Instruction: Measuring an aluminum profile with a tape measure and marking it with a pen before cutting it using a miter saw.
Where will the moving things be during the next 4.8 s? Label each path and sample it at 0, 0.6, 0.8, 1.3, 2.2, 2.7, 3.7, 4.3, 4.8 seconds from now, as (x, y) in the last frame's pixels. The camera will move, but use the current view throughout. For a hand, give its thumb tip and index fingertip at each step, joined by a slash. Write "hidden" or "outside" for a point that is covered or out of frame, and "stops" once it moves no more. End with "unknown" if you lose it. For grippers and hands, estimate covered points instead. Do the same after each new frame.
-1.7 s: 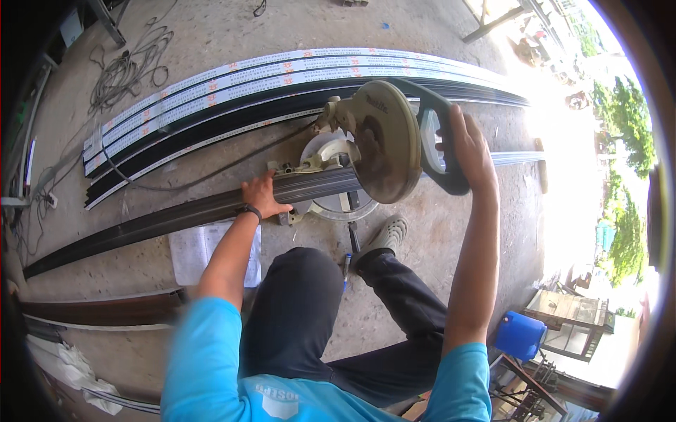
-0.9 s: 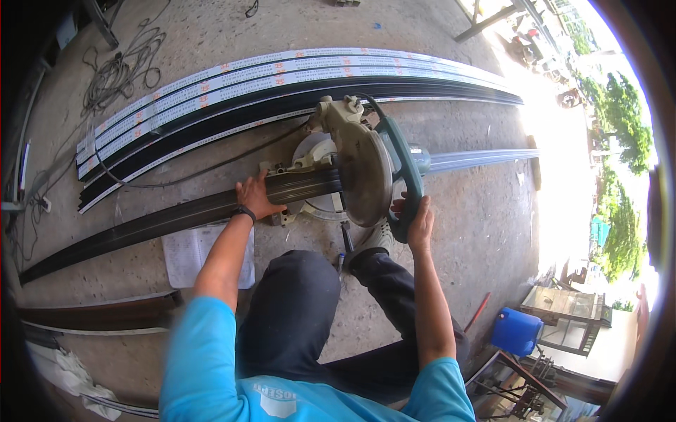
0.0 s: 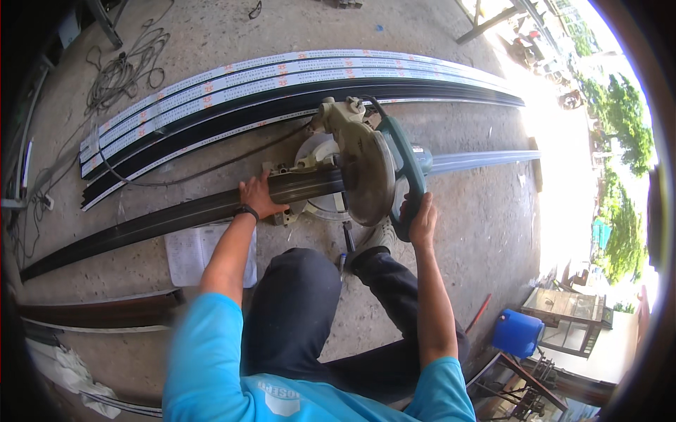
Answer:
miter saw with teal handle: (359, 165) (359, 165) (360, 164) (358, 165) (358, 165) (352, 162) (353, 160) (349, 159) (359, 147)
long black aluminum profile: (208, 209) (208, 208) (208, 207) (206, 208) (207, 208) (220, 206) (220, 202) (199, 212) (153, 253)
left hand: (286, 209)/(267, 171) (286, 208)/(268, 169) (285, 209)/(267, 169) (284, 210)/(267, 170) (285, 209)/(268, 170) (280, 208)/(264, 168) (272, 203)/(259, 168) (280, 211)/(265, 177) (271, 249)/(256, 213)
right hand: (432, 194)/(407, 199) (429, 197)/(405, 202) (428, 197)/(406, 200) (428, 197)/(404, 202) (428, 199)/(403, 203) (418, 199)/(403, 207) (413, 200)/(399, 208) (423, 188)/(409, 192) (349, 198)/(353, 150)

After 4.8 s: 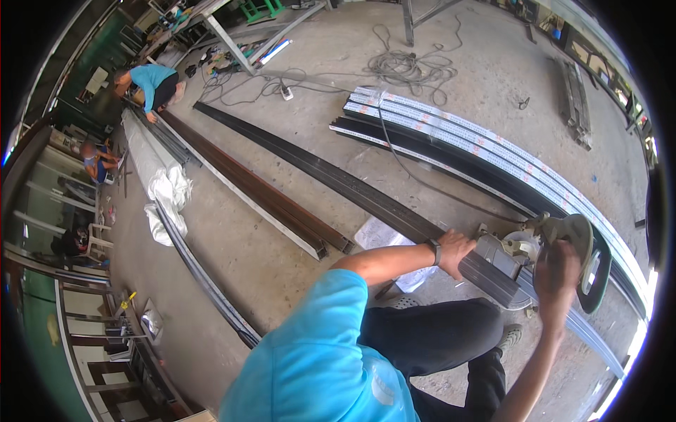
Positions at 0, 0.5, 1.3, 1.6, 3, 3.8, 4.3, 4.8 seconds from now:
long black aluminum profile: (380, 205) (379, 199) (382, 237) (451, 325) (550, 396) (511, 390) (504, 393) (504, 393)
aluminum profile with white printed film: hidden hidden hidden outside outside outside outside (369, 418)
left hand: (459, 277)/(470, 247) (316, 198)/(309, 189) (332, 215)/(366, 212) (294, 177)/(312, 174) (445, 376)/(486, 341) (479, 373)/(496, 359) (477, 347)/(485, 347) (484, 353)/(500, 355)
right hand: (546, 273)/(567, 246) (513, 327)/(515, 274) (501, 373)/(514, 332) outside/(566, 414) (573, 411)/(573, 411) (496, 372)/(491, 373) (453, 403)/(454, 416) (340, 390)/(333, 405)

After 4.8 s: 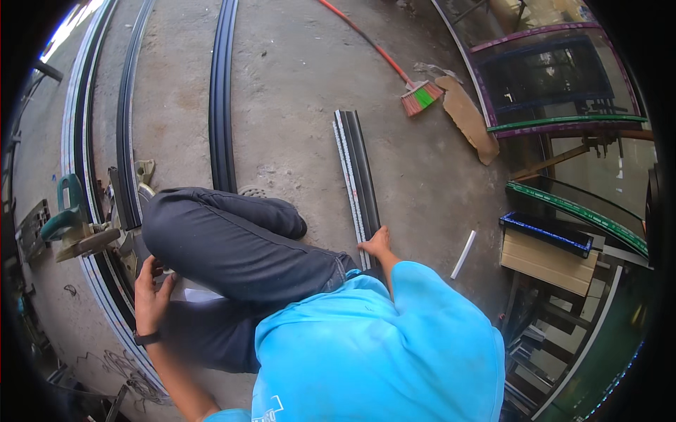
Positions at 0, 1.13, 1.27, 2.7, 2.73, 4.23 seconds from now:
aluminum profile with white printed film: (360, 200) (384, 176) (384, 168) (293, 69) (277, 68) hidden
left hand: (172, 280)/(160, 255) (362, 191)/(340, 164) (392, 192)/(361, 165) (294, 144)/(292, 123) (281, 150)/(285, 122) outside
right hand: (360, 245)/(383, 229) (365, 95)/(370, 87) (360, 68)/(363, 65) (338, 103)/(338, 85) (334, 97)/(332, 79) unknown

